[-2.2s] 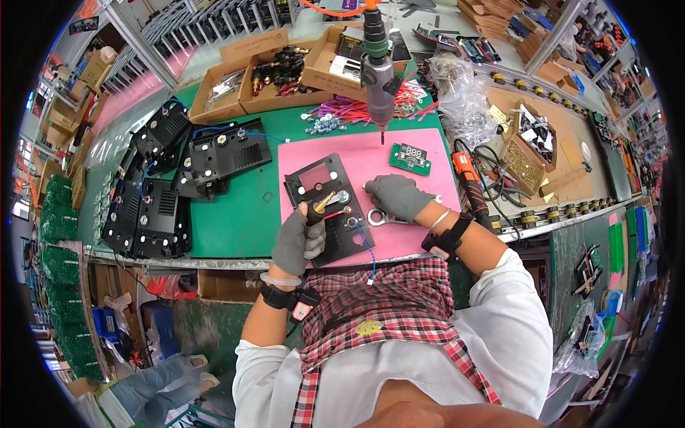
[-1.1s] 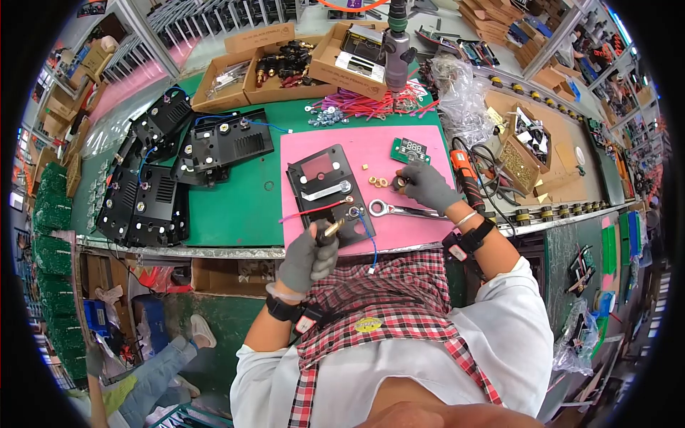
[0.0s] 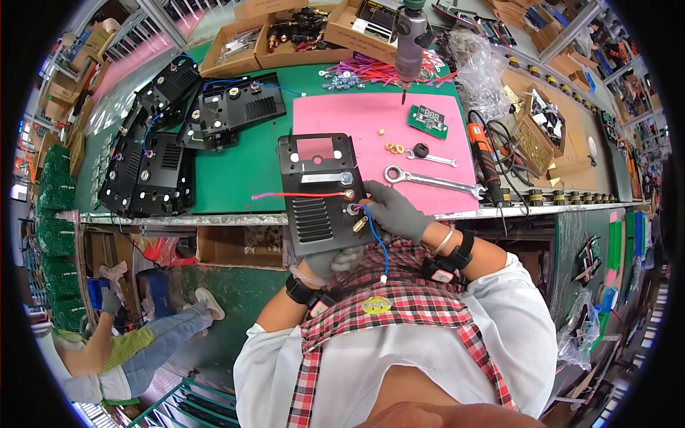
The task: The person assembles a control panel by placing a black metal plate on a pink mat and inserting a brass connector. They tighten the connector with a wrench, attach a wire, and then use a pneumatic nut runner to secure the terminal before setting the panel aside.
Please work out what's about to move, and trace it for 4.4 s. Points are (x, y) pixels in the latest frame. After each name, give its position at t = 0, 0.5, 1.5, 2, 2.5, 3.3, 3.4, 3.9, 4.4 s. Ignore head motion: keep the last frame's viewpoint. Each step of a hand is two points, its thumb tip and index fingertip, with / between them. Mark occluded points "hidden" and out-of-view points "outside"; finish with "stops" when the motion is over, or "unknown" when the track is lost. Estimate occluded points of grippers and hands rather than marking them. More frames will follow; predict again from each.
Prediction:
black metal panel with red and blue wires: (320, 193) (333, 188) (332, 178) (330, 170) stops
brass connector with black body: (358, 226) (358, 220) (347, 220) (345, 205) (348, 206) hidden hidden hidden hidden
black plastic connector collar: (421, 151) (421, 151) (421, 151) (421, 150) (419, 150) (351, 211) (351, 210) (353, 211) (356, 214)
left hand: (346, 222)/(348, 243) (347, 223)/(353, 234) (344, 229)/(353, 224) (338, 219)/(351, 206) (341, 215)/(356, 214) (361, 222)/(355, 217) (361, 218)/(358, 211) (358, 215)/(354, 207) (355, 218)/(358, 207)
right hand: (361, 203)/(357, 194) (363, 202)/(363, 191) (414, 155)/(411, 143) (426, 154)/(423, 141) (421, 157)/(418, 148) (359, 207)/(346, 198) (365, 207)/(351, 199) (370, 213)/(354, 207) (370, 217)/(354, 212)

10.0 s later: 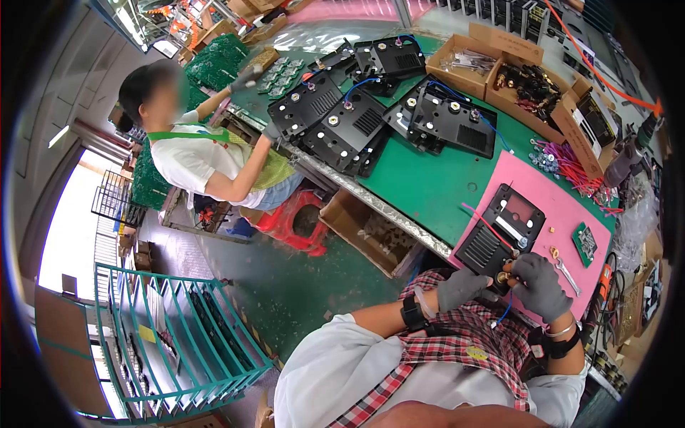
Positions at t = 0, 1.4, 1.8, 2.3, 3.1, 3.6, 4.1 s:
left hand: (490, 278)/(501, 274) (492, 277)/(502, 269) (491, 278)/(501, 271) (491, 279)/(500, 275) (491, 280)/(500, 273) (490, 279)/(501, 270) (481, 277)/(486, 262)

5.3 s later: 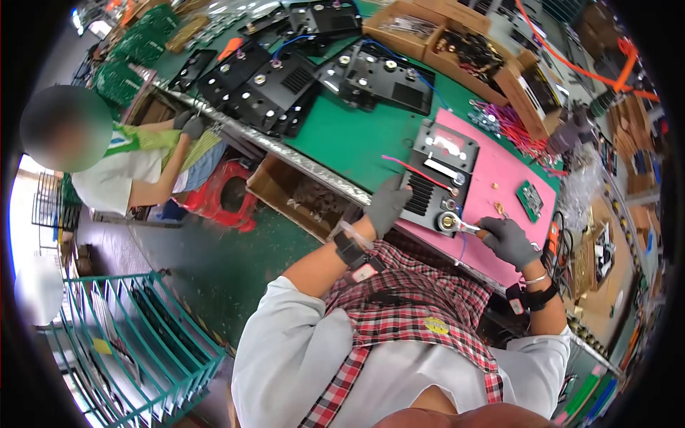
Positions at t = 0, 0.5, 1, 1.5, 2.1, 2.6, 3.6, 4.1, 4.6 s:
large silver ratchet wrench: (479, 230) (481, 225) (468, 247) (477, 237) (502, 244) (505, 251) stops
left hand: (410, 188)/(410, 176) (416, 179)/(412, 179) (413, 183)/(413, 177) (409, 182)/(412, 178) (409, 182)/(414, 179) (423, 184)/(425, 180) (382, 23)/(379, 22) (392, 26)/(389, 24) (406, 16)/(403, 13)
right hand: (482, 235)/(479, 228) (483, 227)/(482, 222) (468, 250)/(468, 243) (477, 240)/(476, 236) (499, 253)/(503, 247) (507, 254)/(511, 248) (492, 212)/(499, 206) stops

